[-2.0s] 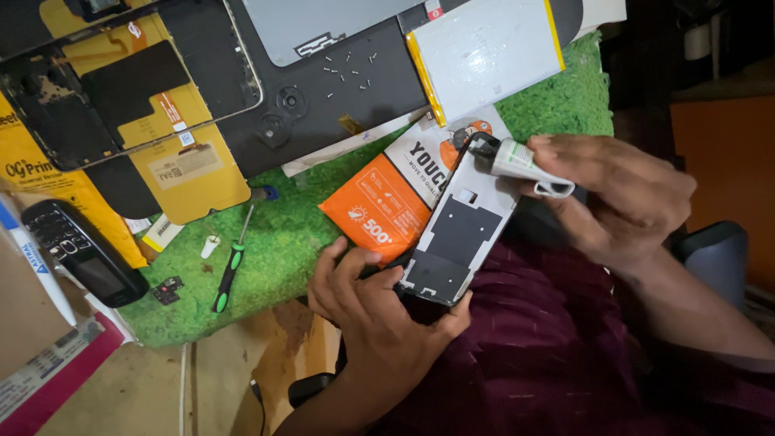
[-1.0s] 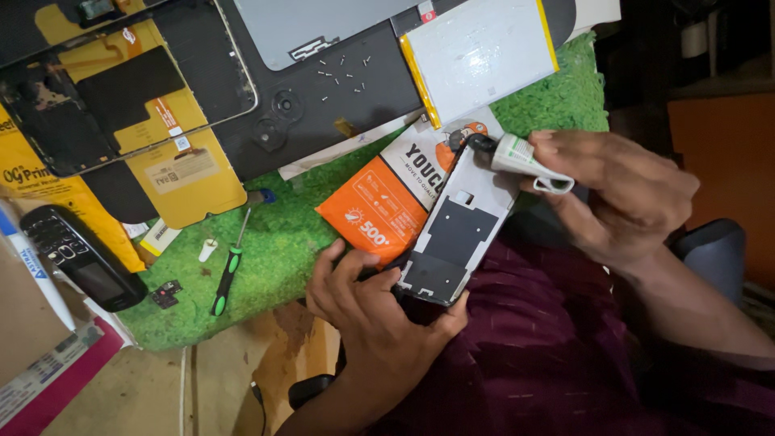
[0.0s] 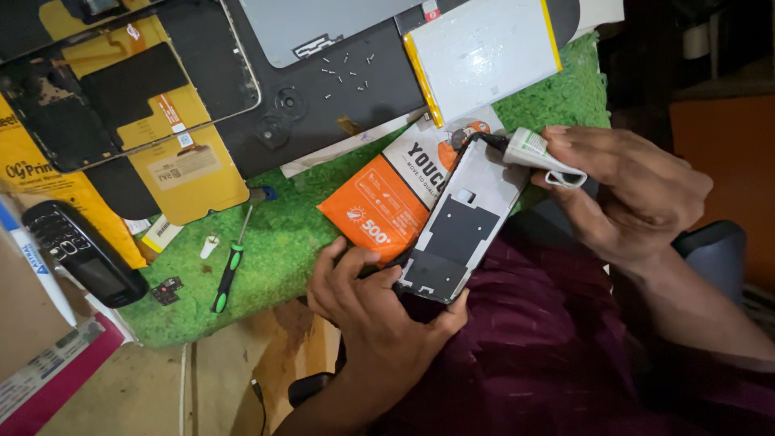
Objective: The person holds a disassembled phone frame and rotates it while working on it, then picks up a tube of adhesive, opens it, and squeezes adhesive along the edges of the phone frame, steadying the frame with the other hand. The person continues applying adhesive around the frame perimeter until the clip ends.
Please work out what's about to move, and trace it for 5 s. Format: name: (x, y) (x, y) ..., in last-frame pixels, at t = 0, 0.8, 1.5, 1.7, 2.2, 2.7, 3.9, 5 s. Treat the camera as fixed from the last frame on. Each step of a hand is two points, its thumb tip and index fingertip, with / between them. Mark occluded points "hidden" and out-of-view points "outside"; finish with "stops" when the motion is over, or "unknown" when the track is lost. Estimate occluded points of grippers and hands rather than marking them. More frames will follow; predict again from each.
disassembled phone frame: (460, 222) (459, 220) (459, 220) (459, 221) (459, 220) (460, 219) (469, 286) (424, 201)
white adhesive tube: (534, 155) (528, 158) (529, 156) (525, 160) (517, 173) (506, 189) (539, 307) (396, 244)
left hand: (456, 285)/(392, 269) (461, 285)/(391, 269) (460, 285)/(391, 268) (461, 285)/(391, 268) (458, 285)/(390, 267) (457, 285)/(392, 267) (543, 353)/(442, 337) (486, 318)/(419, 229)
right hand: (550, 171)/(562, 145) (548, 178)/(556, 151) (548, 176)/(558, 149) (547, 179)/(554, 152) (542, 192)/(544, 167) (534, 204)/(535, 186) (577, 324)/(543, 288) (424, 258)/(401, 223)

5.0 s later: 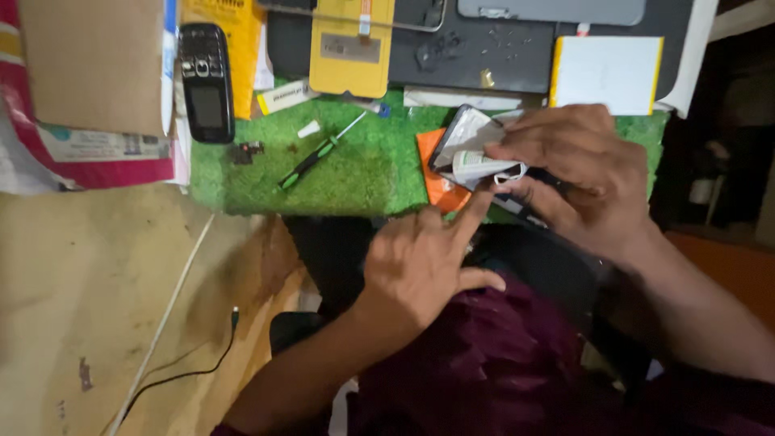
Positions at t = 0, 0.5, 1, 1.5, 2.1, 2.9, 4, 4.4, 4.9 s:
disassembled phone frame: (496, 163) (478, 163) stops
white adhesive tube: (482, 167) (467, 174) (463, 171) (463, 173) (465, 167) (471, 158) (478, 145) stops
left hand: (498, 287)/(484, 182) (493, 289)/(472, 185) (491, 281)/(469, 189) (492, 279)/(470, 190) (493, 278)/(471, 189) (493, 277)/(472, 180) (492, 276)/(473, 170) stops
right hand: (496, 190)/(499, 148) (476, 189)/(480, 160) (476, 187)/(481, 165) (479, 185)/(482, 164) (486, 174)/(487, 158) (490, 175)/(492, 153) (496, 162)/(499, 142) (496, 160)/(495, 137) (501, 155)/(498, 134)

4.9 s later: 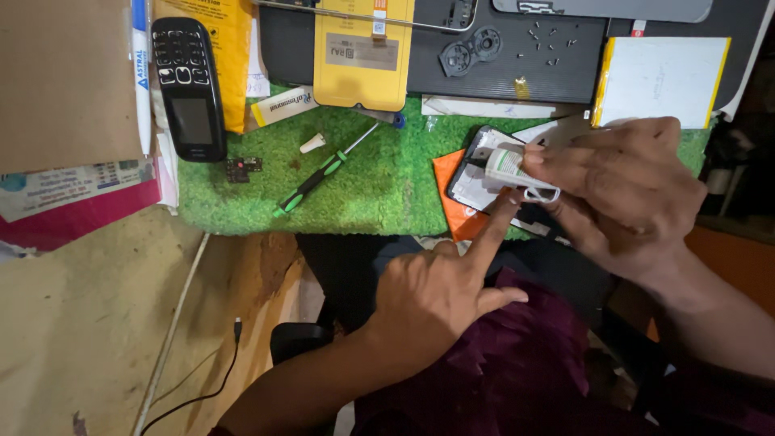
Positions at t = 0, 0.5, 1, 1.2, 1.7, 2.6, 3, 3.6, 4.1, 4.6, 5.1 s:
disassembled phone frame: (511, 184) (513, 186) (516, 186) (517, 186) (517, 185) (516, 185) (518, 185) (518, 184) (521, 187) (565, 213) (579, 228)
white adhesive tube: (513, 172) (519, 164) (523, 158) (528, 149) (530, 148) (526, 147) (532, 143) (536, 143) (555, 146) outside (755, 216)
orange and white packet: (481, 188) (481, 188) (481, 188) (481, 188) (481, 188) (481, 188) (481, 188) (481, 188) (481, 188) (481, 188) (559, 177)
left hand: (526, 306)/(508, 197) (524, 308)/(508, 197) (526, 306)/(510, 196) (526, 307)/(511, 197) (526, 307)/(509, 195) (522, 305)/(509, 195) (524, 304)/(509, 195) (524, 303)/(509, 194) (532, 311)/(518, 204) (499, 254)/(543, 161) (522, 265)/(554, 181)
right hand: (540, 184)/(541, 164) (539, 180)/(546, 157) (543, 176)/(551, 151) (543, 170)/(551, 143) (549, 169)/(553, 149) (549, 165)/(552, 145) (549, 157)/(552, 138) (558, 166)/(563, 142) (583, 167)/(585, 141) outside (774, 264)/(768, 213)

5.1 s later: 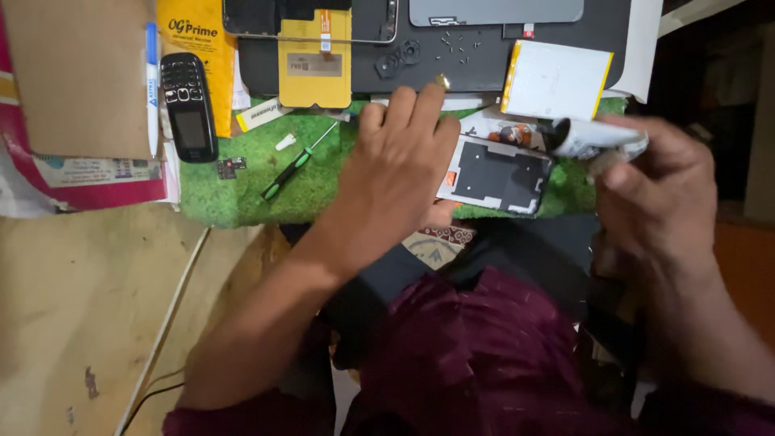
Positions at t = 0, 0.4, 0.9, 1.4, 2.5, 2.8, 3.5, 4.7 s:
disassembled phone frame: (478, 171) (498, 154) (493, 148) (485, 139) stops
white adhesive tube: (596, 139) (600, 73) (590, 124) (467, 168) (457, 167) (458, 167) (459, 166) (471, 162)
orange and white packet: (484, 148) (481, 130) (447, 142) stops
flat white battery with yellow edges: (557, 80) (557, 41) (546, 36) stops
left hand: (445, 211)/(447, 131) (483, 200)/(442, 145) (465, 295)/(465, 177) (438, 289)/(449, 184) (442, 277)/(445, 186) (442, 277)/(445, 185) (444, 276)/(447, 181) (448, 273)/(454, 178)
right hand: (614, 172)/(607, 136) (614, 103)/(611, 65) (589, 160)/(596, 116) (482, 188)/(483, 152) (471, 186)/(475, 158) (474, 188)/(475, 158) (475, 186)/(478, 158) (484, 184)/(490, 156)

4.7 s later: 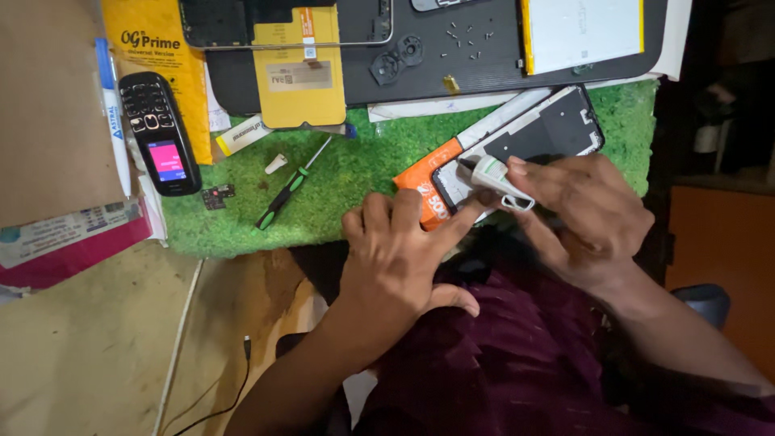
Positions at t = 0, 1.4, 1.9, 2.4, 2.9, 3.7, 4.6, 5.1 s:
white adhesive tube: (498, 179) (511, 172) (499, 179) (505, 176) (511, 172) (512, 170) (519, 166) (534, 157)
right hand: (514, 201)/(522, 174) (523, 198)/(532, 166) (516, 204)/(524, 173) (520, 201)/(528, 169) (523, 196)/(533, 169) (522, 194)/(532, 171) (532, 188)/(543, 167) (545, 179)/(558, 155)

